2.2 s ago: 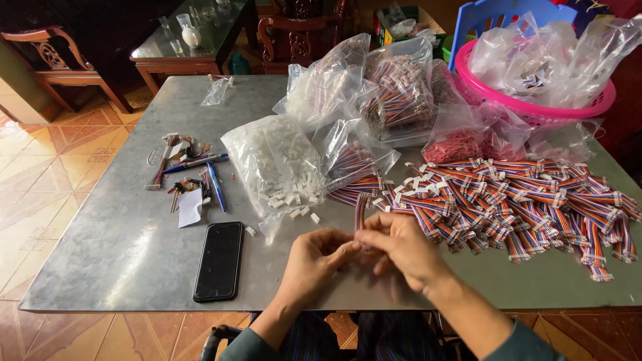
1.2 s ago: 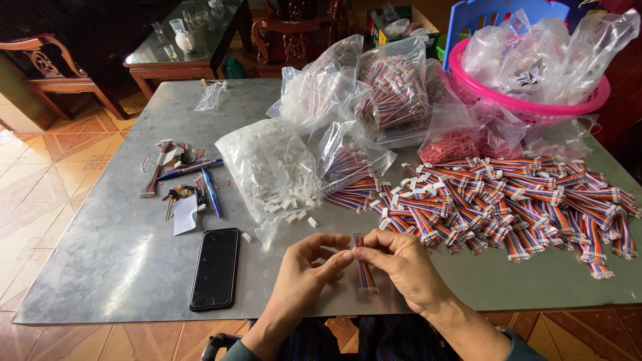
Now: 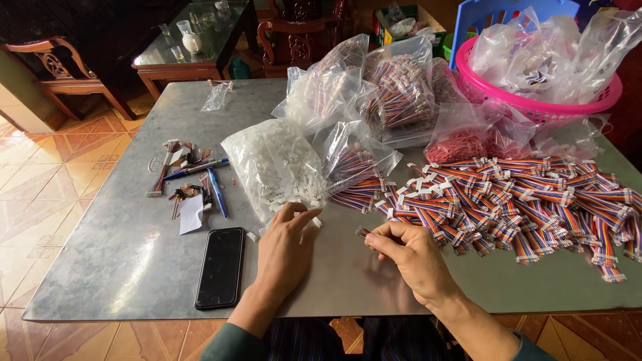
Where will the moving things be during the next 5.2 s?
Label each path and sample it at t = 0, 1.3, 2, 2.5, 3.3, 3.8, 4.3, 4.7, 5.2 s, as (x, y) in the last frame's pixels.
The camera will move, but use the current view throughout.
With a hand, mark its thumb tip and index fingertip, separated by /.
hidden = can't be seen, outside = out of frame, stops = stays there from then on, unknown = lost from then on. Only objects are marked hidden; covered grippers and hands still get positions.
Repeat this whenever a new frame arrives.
left hand: (313, 230)/(321, 211) (346, 233)/(351, 231) (353, 237)/(358, 235) (355, 247)/(361, 238) (353, 244)/(360, 239) (352, 242)/(356, 238) (348, 232)/(357, 232) (353, 234)/(356, 247) (351, 233)/(349, 253)
right hand: (369, 238)/(366, 246) (363, 244)/(360, 248) (367, 244)/(370, 262) (372, 248)/(375, 261) (362, 252)/(368, 261) (360, 247)/(363, 257) (362, 243)/(365, 254) (360, 244)/(359, 254) (357, 244)/(358, 255)

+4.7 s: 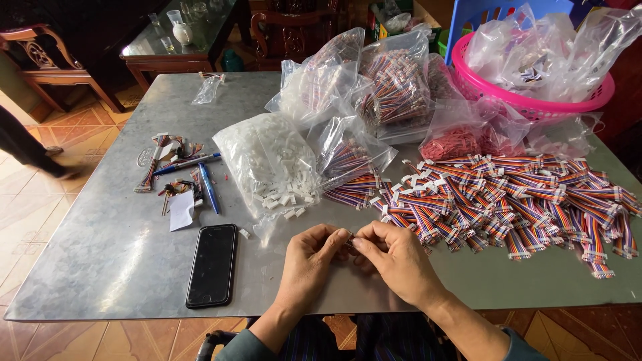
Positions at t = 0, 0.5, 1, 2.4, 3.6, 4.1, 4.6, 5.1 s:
multicolored ribbon cable: (357, 240) (357, 241) hidden (395, 242) hidden hidden hidden hidden
multicolored ribbon cable: hidden hidden hidden hidden (354, 229) (359, 236) (368, 256) (361, 271)
left hand: (347, 231)/(350, 244) (345, 230)/(342, 251) (346, 232)/(343, 253) (346, 231)/(350, 231) (361, 251)/(364, 258) (361, 259)/(361, 266) (370, 276)/(373, 282) (358, 248)/(351, 255)
right hand: (353, 241)/(353, 251) (351, 241)/(352, 253) (347, 242)/(350, 256) (358, 185)/(367, 185) (351, 248)/(345, 244) (352, 247)/(354, 256) (358, 242)/(360, 250) (349, 254)/(353, 264)

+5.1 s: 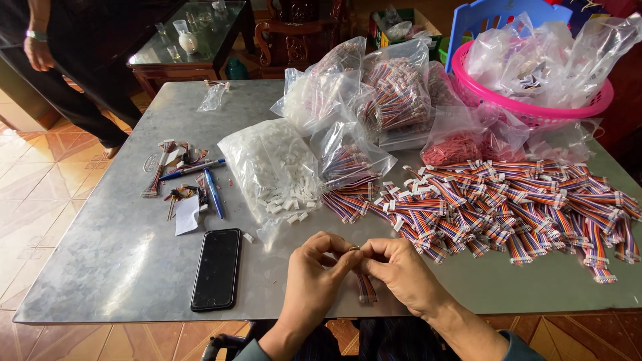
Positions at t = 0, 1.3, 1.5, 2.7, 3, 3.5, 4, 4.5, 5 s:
multicolored ribbon cable: (364, 276) (371, 237) (371, 236) (368, 242) (370, 245) (366, 247) (367, 244) stops
small white plastic connector: hidden hidden (349, 225) (357, 239) (359, 242) (356, 243) (358, 243) (356, 241) (357, 238)
left hand: (361, 253)/(354, 260) (328, 227)/(324, 220) (344, 227)/(351, 228) (353, 234)/(359, 232) (357, 240)/(362, 236) stops
right hand: (352, 259)/(356, 269) (367, 238)/(372, 252) (370, 236)/(369, 245) (368, 242)/(374, 257) (369, 247)/(373, 263) (366, 246)/(374, 263) (363, 247)/(369, 260) stops

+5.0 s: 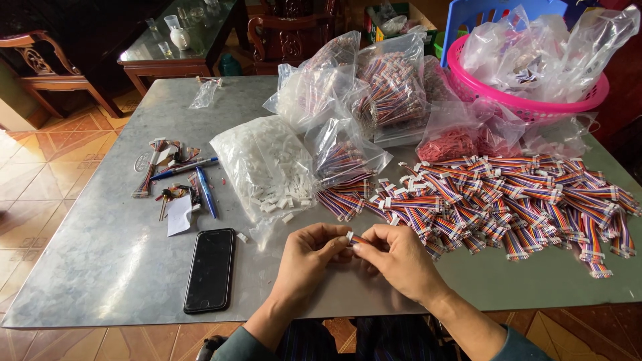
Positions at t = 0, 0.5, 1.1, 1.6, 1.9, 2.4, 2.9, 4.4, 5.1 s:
multicolored ribbon cable: (363, 241) (358, 239) (356, 242) (403, 222) hidden hidden hidden hidden hidden
multicolored ribbon cable: hidden hidden hidden hidden (356, 208) (347, 230) (355, 233) (349, 248) (362, 236)
small white plastic connector: (350, 236) (350, 237) (374, 215) (393, 198) hidden hidden hidden hidden hidden
left hand: (348, 239)/(351, 233) (345, 231)/(346, 246) (345, 232)/(346, 250) (336, 228)/(344, 223) (341, 234)/(342, 228) (348, 232)/(353, 236) (358, 253)/(361, 258) (344, 236)/(345, 240) (295, 221)/(288, 215)
right hand: (354, 246)/(359, 257) (352, 241)/(355, 251) (349, 245)/(352, 256) (398, 202)/(401, 208) (361, 199)/(369, 196) (354, 238)/(358, 226) (351, 249)/(350, 245) (347, 246)/(345, 253) (357, 236)/(358, 246)

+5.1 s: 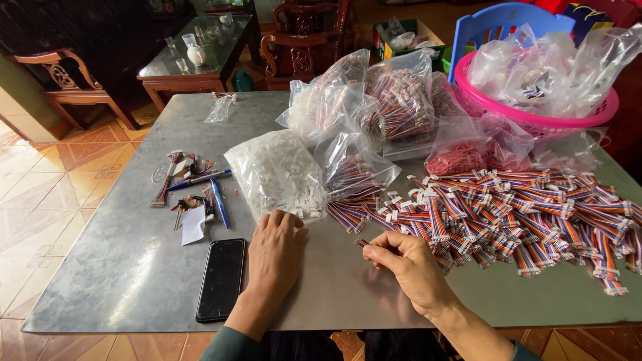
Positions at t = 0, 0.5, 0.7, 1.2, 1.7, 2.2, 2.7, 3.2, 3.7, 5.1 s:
left hand: (304, 232)/(298, 227) (355, 245)/(353, 243) (350, 242)/(354, 239) (351, 242)/(358, 237) (354, 244)/(361, 240) (356, 251)/(362, 242) (356, 254)/(363, 247) (360, 254)/(365, 247) (357, 252)/(364, 247) (353, 243)/(356, 257)
right hand: (366, 249)/(367, 259) (371, 246)/(366, 253) (372, 247)/(370, 251) (367, 253)/(366, 261) (368, 251)/(372, 264) (372, 255)/(376, 271) (369, 252)/(368, 264) (368, 251)/(368, 259) (366, 259)/(371, 268) (363, 254)/(365, 260)

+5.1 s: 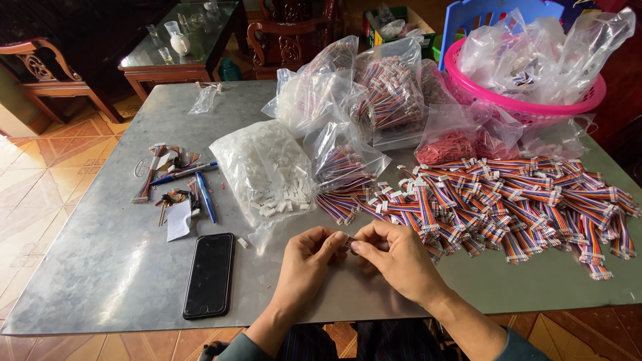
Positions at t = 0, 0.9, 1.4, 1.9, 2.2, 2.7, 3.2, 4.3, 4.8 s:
multicolored ribbon cable: hidden hidden hidden hidden (368, 192) (356, 231) (355, 235) (364, 274) (352, 248)
left hand: (342, 234)/(345, 249) (342, 231)/(341, 252) (343, 234)/(345, 248) (346, 236)/(346, 242) (349, 240)/(351, 242) (353, 253)/(356, 256) (357, 256)/(359, 263) (350, 249)/(347, 257) (334, 265)/(330, 253)
right hand: (352, 245)/(354, 251) (349, 246)/(350, 257) (352, 246)/(368, 257) (367, 198)/(369, 205) (372, 189)/(371, 193) (360, 229)/(366, 235) (348, 251)/(349, 256) (349, 258)/(357, 272) (348, 249)/(349, 261)

